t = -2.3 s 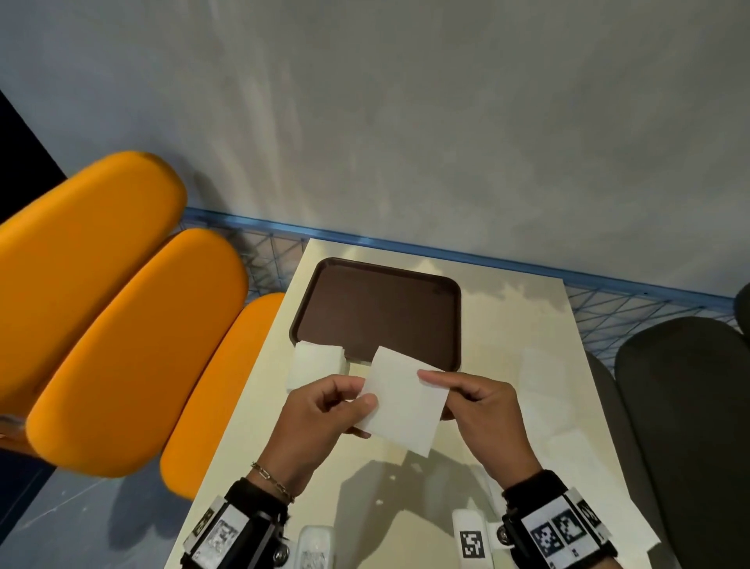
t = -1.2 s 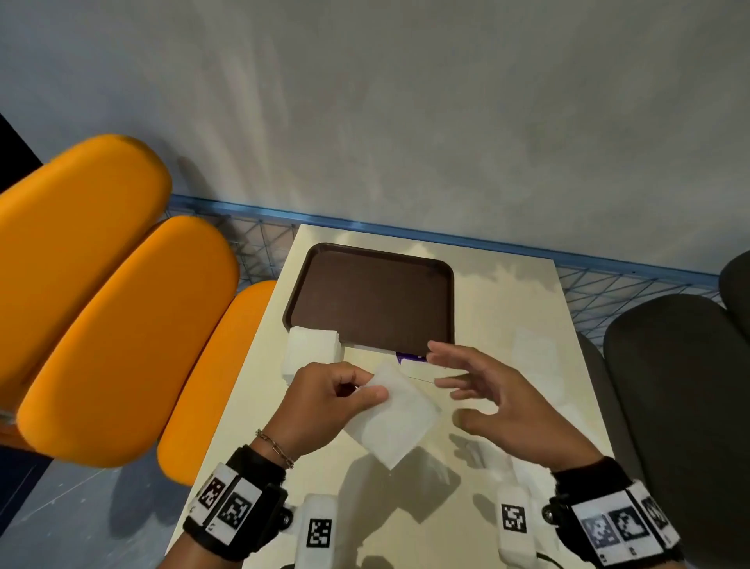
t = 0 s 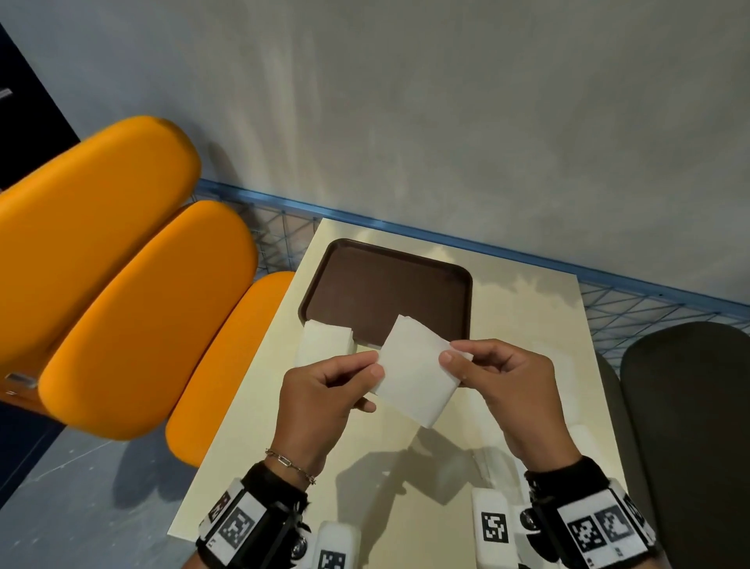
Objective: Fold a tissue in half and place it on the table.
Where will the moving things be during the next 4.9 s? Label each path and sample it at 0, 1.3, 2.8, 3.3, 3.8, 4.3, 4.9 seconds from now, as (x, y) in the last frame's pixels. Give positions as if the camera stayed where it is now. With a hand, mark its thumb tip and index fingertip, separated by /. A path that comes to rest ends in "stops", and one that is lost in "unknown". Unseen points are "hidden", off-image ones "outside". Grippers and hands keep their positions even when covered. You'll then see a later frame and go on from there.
white paper tissue: (417, 371) (409, 357) (414, 368) (400, 372) (379, 385) (372, 393) (339, 390)
left hand: (376, 369)/(372, 351) (363, 371)/(363, 350) (373, 379)/(358, 335) (357, 376)/(345, 336) (363, 391)/(362, 385) (357, 399)/(358, 392) (321, 376)/(322, 382)
right hand: (447, 356)/(452, 345) (418, 380)/(418, 364) (400, 379)/(395, 363) (401, 401)/(401, 377) (399, 417)/(398, 382) (390, 377)/(394, 375) (366, 395)/(371, 384)

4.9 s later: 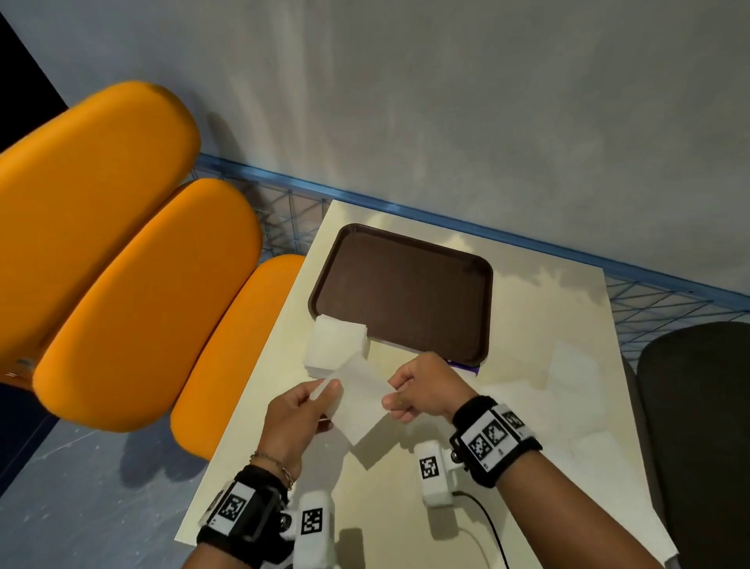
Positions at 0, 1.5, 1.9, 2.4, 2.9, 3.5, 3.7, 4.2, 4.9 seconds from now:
white paper tissue: (356, 399) (336, 344) stops
white paper tissue: hidden (534, 423) (534, 423) (549, 442) (635, 457) (624, 468) (621, 475) (621, 497) (561, 449)
left hand: (336, 383)/(337, 389) (335, 348)/(322, 346) (448, 408)/(444, 401) (517, 438)/(495, 401) (561, 415)/(568, 442) (574, 442)/(544, 392) (567, 461)/(560, 428) (559, 464)/(550, 454) (513, 435)/(514, 431)
right hand: (385, 404)/(390, 392) (430, 392)/(440, 381) (528, 478)/(545, 450) (545, 476)/(548, 488) (629, 434)/(613, 439) (610, 454)/(620, 402) (600, 462)/(603, 439) (600, 456)/(596, 454) (557, 426)/(545, 403)

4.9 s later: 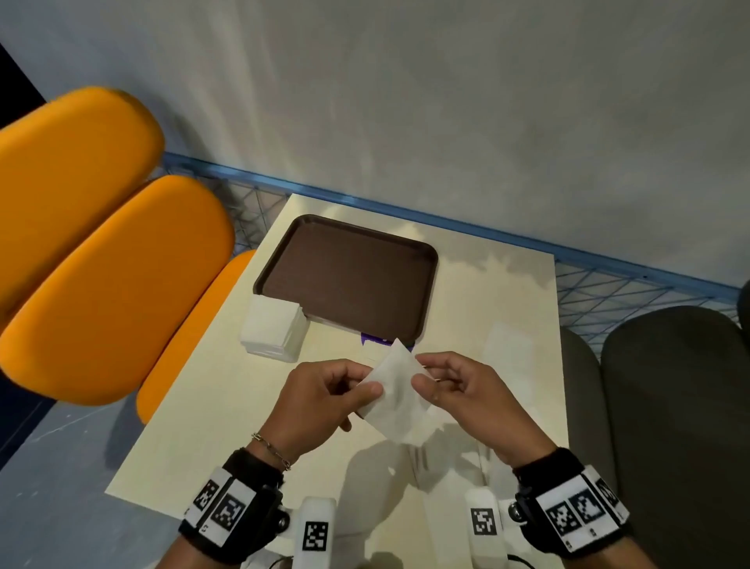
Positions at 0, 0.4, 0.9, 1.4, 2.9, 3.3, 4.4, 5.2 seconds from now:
white paper tissue: (396, 391) (364, 383) (316, 391) (285, 397) (269, 322) stops
left hand: (375, 385)/(378, 382) (337, 368)/(335, 355) (297, 369)/(299, 356) (271, 358)/(272, 364) (245, 324)/(245, 325) (245, 325)/(248, 326) (393, 434)/(393, 434) (422, 453)/(416, 448)
right hand: (415, 377)/(415, 360) (378, 352)/(379, 362) (347, 373)/(349, 370) (307, 370)/(309, 369) (283, 328)/(288, 329) (284, 326)/(296, 341) (449, 427)/(473, 415) (465, 416)/(466, 417)

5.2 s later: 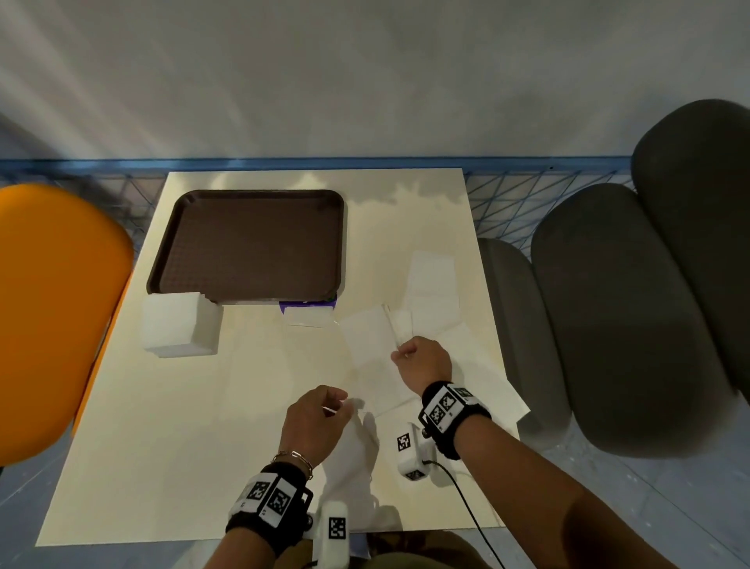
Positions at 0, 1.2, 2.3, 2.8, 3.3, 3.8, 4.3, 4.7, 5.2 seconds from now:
white paper tissue: (375, 355) (340, 404) (291, 350) (242, 368) (223, 374) (222, 368) (226, 364) (218, 367) (228, 362)
left hand: (354, 401)/(348, 398) (319, 393)/(327, 378) (281, 370)/(279, 361) (241, 357)/(239, 348) (216, 359)/(218, 341) (191, 336)/(193, 306) (193, 318)/(194, 302) (181, 321)/(195, 311) (182, 316)/(189, 315)
right hand: (396, 352)/(399, 353) (376, 382)/(366, 378) (330, 332)/(307, 335) (259, 354)/(268, 325) (246, 341)/(258, 338) (241, 326)/(250, 325) (243, 323)/(243, 318) (238, 327)/(237, 306) (275, 314)/(272, 290)

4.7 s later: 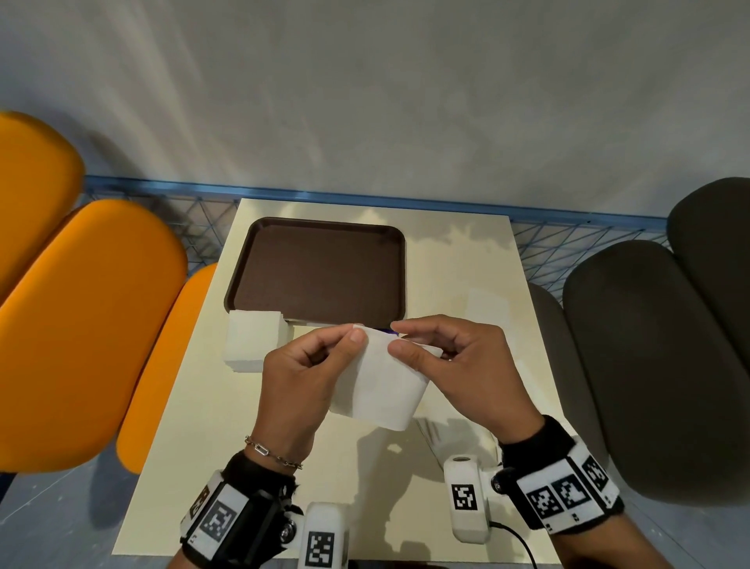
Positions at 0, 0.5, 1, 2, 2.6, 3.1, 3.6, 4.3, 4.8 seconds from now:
white paper tissue: (383, 380) (375, 377) (372, 385) (264, 346) (250, 334) stops
white paper tissue: hidden hidden hidden hidden hidden hidden hidden (438, 376) (448, 394)
left hand: (354, 337)/(358, 329) (337, 333)/(343, 332) (334, 351)/(337, 354) (231, 369)/(233, 367) (222, 357)/(225, 359) (229, 353)/(228, 365) (258, 346)/(247, 358) (422, 411)/(423, 409) (429, 397)/(422, 405)
right hand: (398, 346)/(398, 327) (414, 337)/(413, 316) (399, 370)/(401, 338) (294, 331)/(296, 326) (277, 316)/(275, 313) (277, 315)/(278, 312) (377, 353)/(393, 336) (462, 391)/(464, 379) (462, 386)/(463, 378)

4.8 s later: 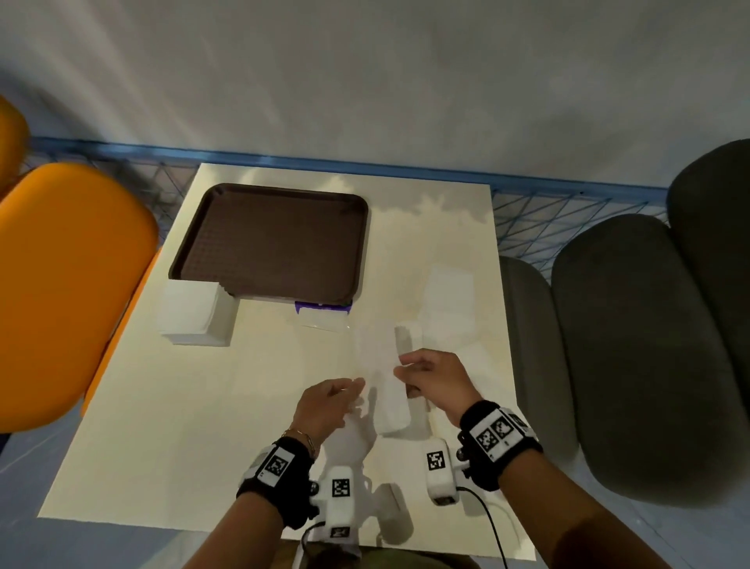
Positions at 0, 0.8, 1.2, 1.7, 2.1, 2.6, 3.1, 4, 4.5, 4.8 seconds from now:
white paper tissue: (384, 378) (382, 415) (382, 413) (383, 414) (381, 415) (382, 416) (386, 408) (367, 381) (371, 348) (374, 348)
left hand: (362, 380)/(358, 387) (368, 420)/(362, 413) (366, 421)/(360, 414) (364, 427)/(360, 419) (363, 425)/(358, 417) (364, 414)/(351, 414) (357, 392)/(366, 393) (296, 353)/(297, 328) (396, 389)/(375, 365) (360, 371)/(359, 359)
right hand: (397, 370)/(400, 362) (399, 421)/(407, 417) (393, 434)/(404, 427) (399, 420)/(406, 420) (403, 439)/(409, 420) (392, 408)/(392, 403) (393, 388)/(389, 380) (414, 347)/(387, 347) (399, 314)/(379, 321) (397, 337)/(389, 320)

